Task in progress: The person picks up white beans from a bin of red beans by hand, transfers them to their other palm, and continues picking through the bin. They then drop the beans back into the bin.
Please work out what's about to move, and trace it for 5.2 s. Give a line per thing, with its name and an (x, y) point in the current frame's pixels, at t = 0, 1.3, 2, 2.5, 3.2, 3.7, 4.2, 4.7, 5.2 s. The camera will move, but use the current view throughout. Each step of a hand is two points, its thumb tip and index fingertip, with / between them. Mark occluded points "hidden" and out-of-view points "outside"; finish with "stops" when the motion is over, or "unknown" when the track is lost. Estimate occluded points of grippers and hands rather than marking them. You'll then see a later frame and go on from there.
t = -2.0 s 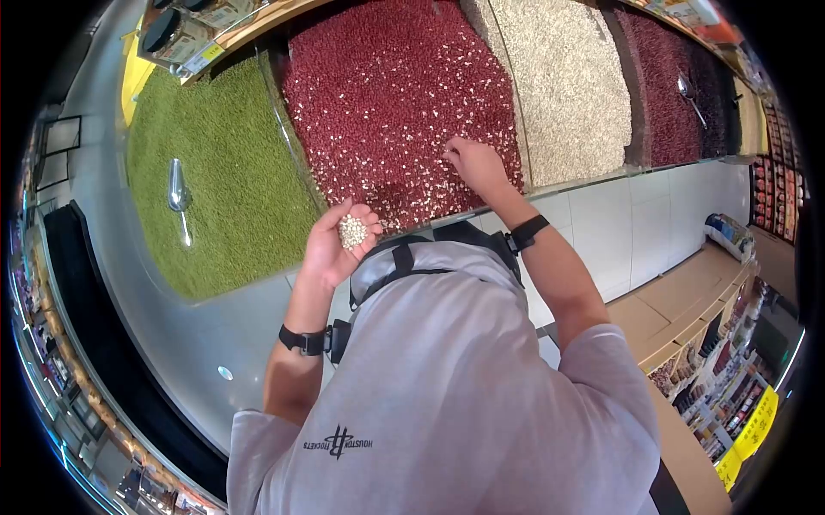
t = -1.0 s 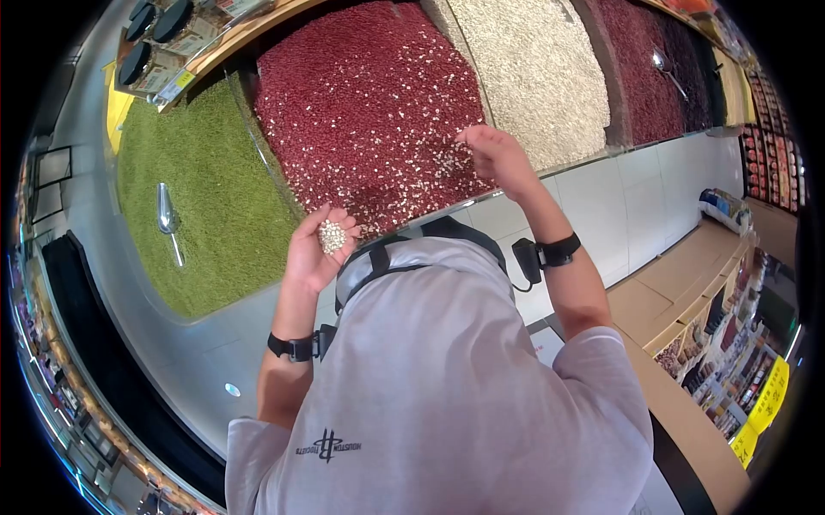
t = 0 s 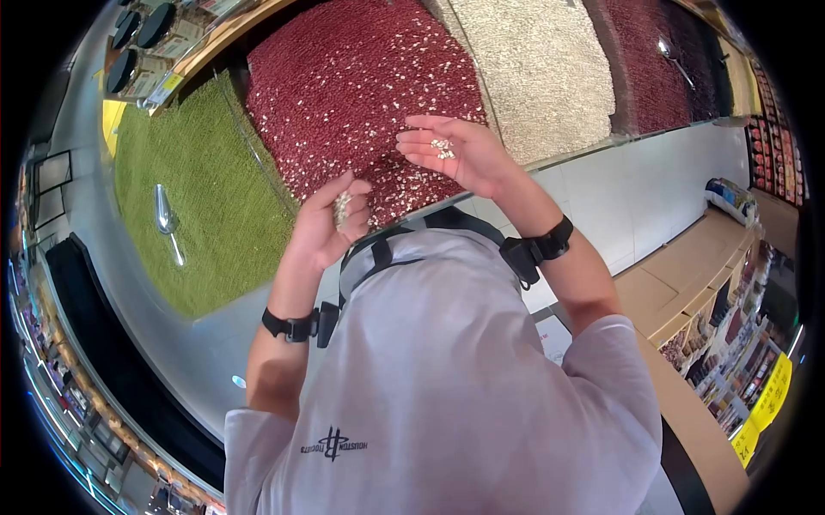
handful of white beans: (342, 210) (337, 194) (331, 201) (324, 209) (312, 218) (309, 217) (306, 215) stops
small bunch of white beans: (442, 149) (389, 157) (386, 170) (378, 176) (360, 180) stops
left hand: (346, 170)/(362, 185) (344, 148)/(365, 168) (329, 162)/(352, 181) (322, 170)/(346, 189) (308, 175)/(334, 192) (306, 176)/(329, 193) (302, 175)/(327, 191) stops
right hand: (438, 118)/(409, 121) (381, 133)/(355, 135) (381, 162)/(352, 151) (372, 171)/(346, 157) (351, 168)/(336, 164) (349, 160)/(341, 160) (359, 166)/(336, 165) (358, 171)/(333, 165) (346, 165)/(332, 165)

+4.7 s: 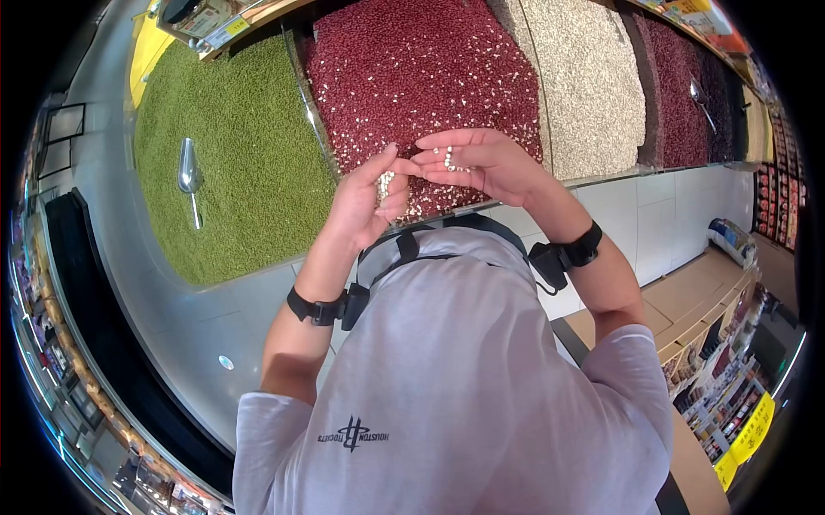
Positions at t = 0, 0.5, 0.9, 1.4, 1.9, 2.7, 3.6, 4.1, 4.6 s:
handful of white beans: (384, 185) (381, 187) (383, 188) (385, 188) (382, 184) (378, 177) (388, 179) (400, 157) (387, 159)
small bunch of white beans: (452, 161) (456, 166) (463, 171) (468, 163) (464, 156) (459, 153) (457, 140) hidden hidden
left hand: (388, 142)/(411, 164) (384, 145)/(411, 167) (386, 146)/(411, 167) (388, 146)/(411, 169) (383, 145)/(406, 167) (381, 136)/(404, 159) (382, 139)/(403, 153) (394, 121)/(421, 112) (370, 118)/(403, 110)
right hand: (452, 153)/(422, 143) (445, 144)/(422, 141) (445, 146)/(428, 145) (459, 121)/(439, 138) (451, 118)/(433, 131) (447, 124)/(421, 128) (453, 109)/(427, 107) (406, 129)/(378, 108) (395, 164)/(366, 99)

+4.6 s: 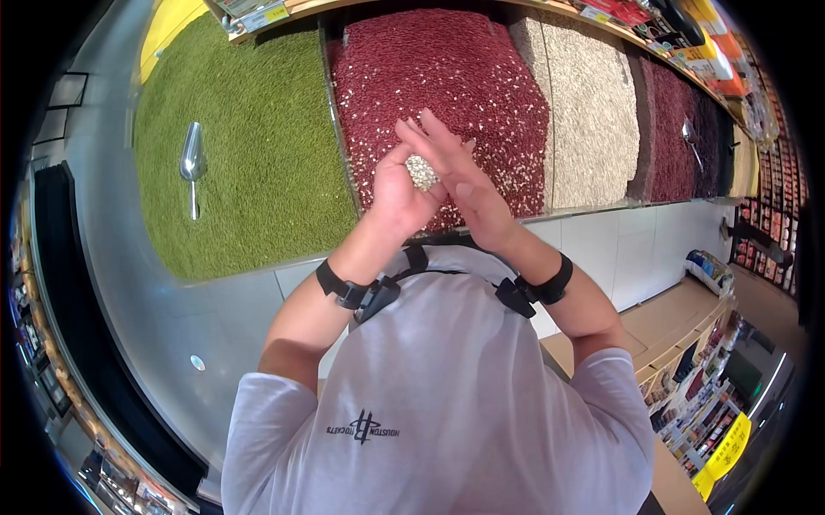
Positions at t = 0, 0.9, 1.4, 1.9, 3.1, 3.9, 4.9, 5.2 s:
handful of white beans: (420, 173) (419, 190) (445, 208) (458, 209) (485, 215) (443, 227) (441, 207) (471, 193)
left hand: (409, 131)/(442, 128) (412, 153)/(428, 159) (428, 176)/(445, 177) (440, 175)/(460, 178) (484, 183)/(500, 188) (431, 187)/(448, 198) (443, 170)/(470, 182) (465, 157)/(491, 168)
right hand: (460, 179)/(424, 113) (534, 184)/(533, 177) (514, 183)/(519, 175) (521, 178)/(518, 174) (520, 203)/(511, 189) (507, 177)/(505, 169) (525, 158)/(517, 143) (500, 181)/(489, 178)

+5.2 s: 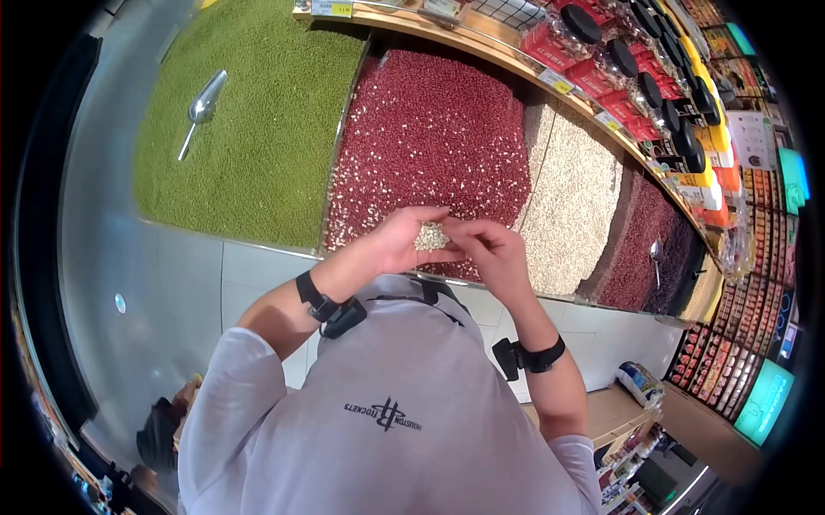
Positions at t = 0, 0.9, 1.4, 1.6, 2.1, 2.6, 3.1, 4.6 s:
handful of white beans: (432, 237) (447, 225) (415, 215) (405, 214) (400, 231) (407, 230) (394, 228) (400, 223)
left hand: (439, 204)/(458, 221) (456, 188)/(483, 208) (423, 178)/(453, 192) (410, 177)/(438, 190) (407, 200)/(411, 214) (412, 198)/(418, 212) (399, 196)/(404, 210) (408, 193)/(411, 205)
right hand: (461, 233)/(452, 227) (481, 226)/(482, 210) (443, 231)/(437, 211) (468, 214)/(462, 202) (478, 236)/(480, 230) (458, 250)/(459, 240) (462, 241)/(465, 234) (489, 211)/(477, 209)

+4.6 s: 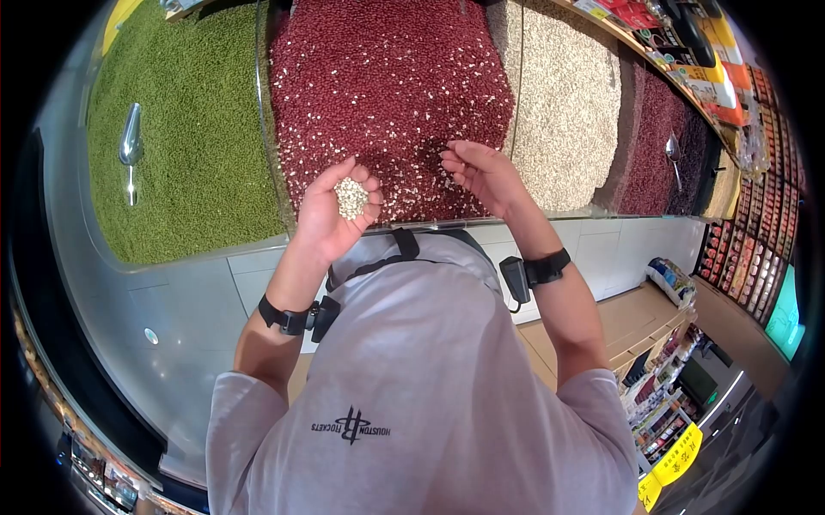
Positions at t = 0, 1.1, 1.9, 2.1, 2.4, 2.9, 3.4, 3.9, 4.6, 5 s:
handful of white beans: (349, 197) (349, 197) (382, 195) (388, 199) (390, 200) (370, 192) (377, 193) (366, 191) (391, 195) (372, 203)
left hand: (349, 156)/(356, 172) (347, 157)/(357, 173) (381, 156)/(413, 164) (387, 157)/(413, 157) (391, 156)/(417, 157) (374, 151)/(384, 165) (378, 153)/(391, 168) (367, 150)/(381, 165) (393, 154)/(424, 167) (370, 158)/(409, 170)
right hand: (465, 142)/(450, 143) (474, 139)/(459, 132) (432, 176)/(415, 157) (410, 200)/(386, 177) (419, 204)/(393, 174) (501, 144)/(499, 134) (472, 127)/(475, 119) (477, 130)/(479, 127) (453, 157)/(447, 146) (465, 141)/(469, 134)

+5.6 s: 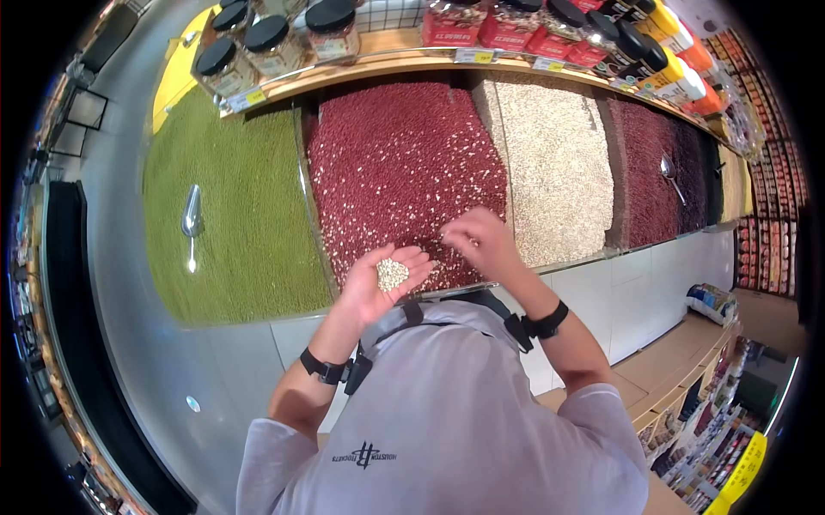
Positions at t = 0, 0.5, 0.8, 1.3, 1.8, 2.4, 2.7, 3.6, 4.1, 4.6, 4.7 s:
handful of white beans: (392, 274) (441, 277) (455, 292) (442, 287) (425, 281) (428, 276) (457, 261) (405, 264) (413, 256) (416, 273) (418, 276)
left hand: (391, 242)/(417, 248) (437, 244)/(452, 252) (445, 257)/(460, 265) (430, 255)/(446, 259) (415, 249)/(431, 253) (419, 243)/(436, 245) (451, 230)/(469, 230) (391, 235)/(408, 239) (401, 227)/(416, 232) (401, 244)/(416, 247) (402, 246)/(417, 249)
right hand: (449, 237)/(450, 229) (504, 184)/(504, 177) (492, 175)/(498, 168) (492, 175)/(493, 171) (489, 172)/(489, 167) (520, 159)/(509, 164) (498, 251)/(492, 242) (480, 141)/(478, 136) stops

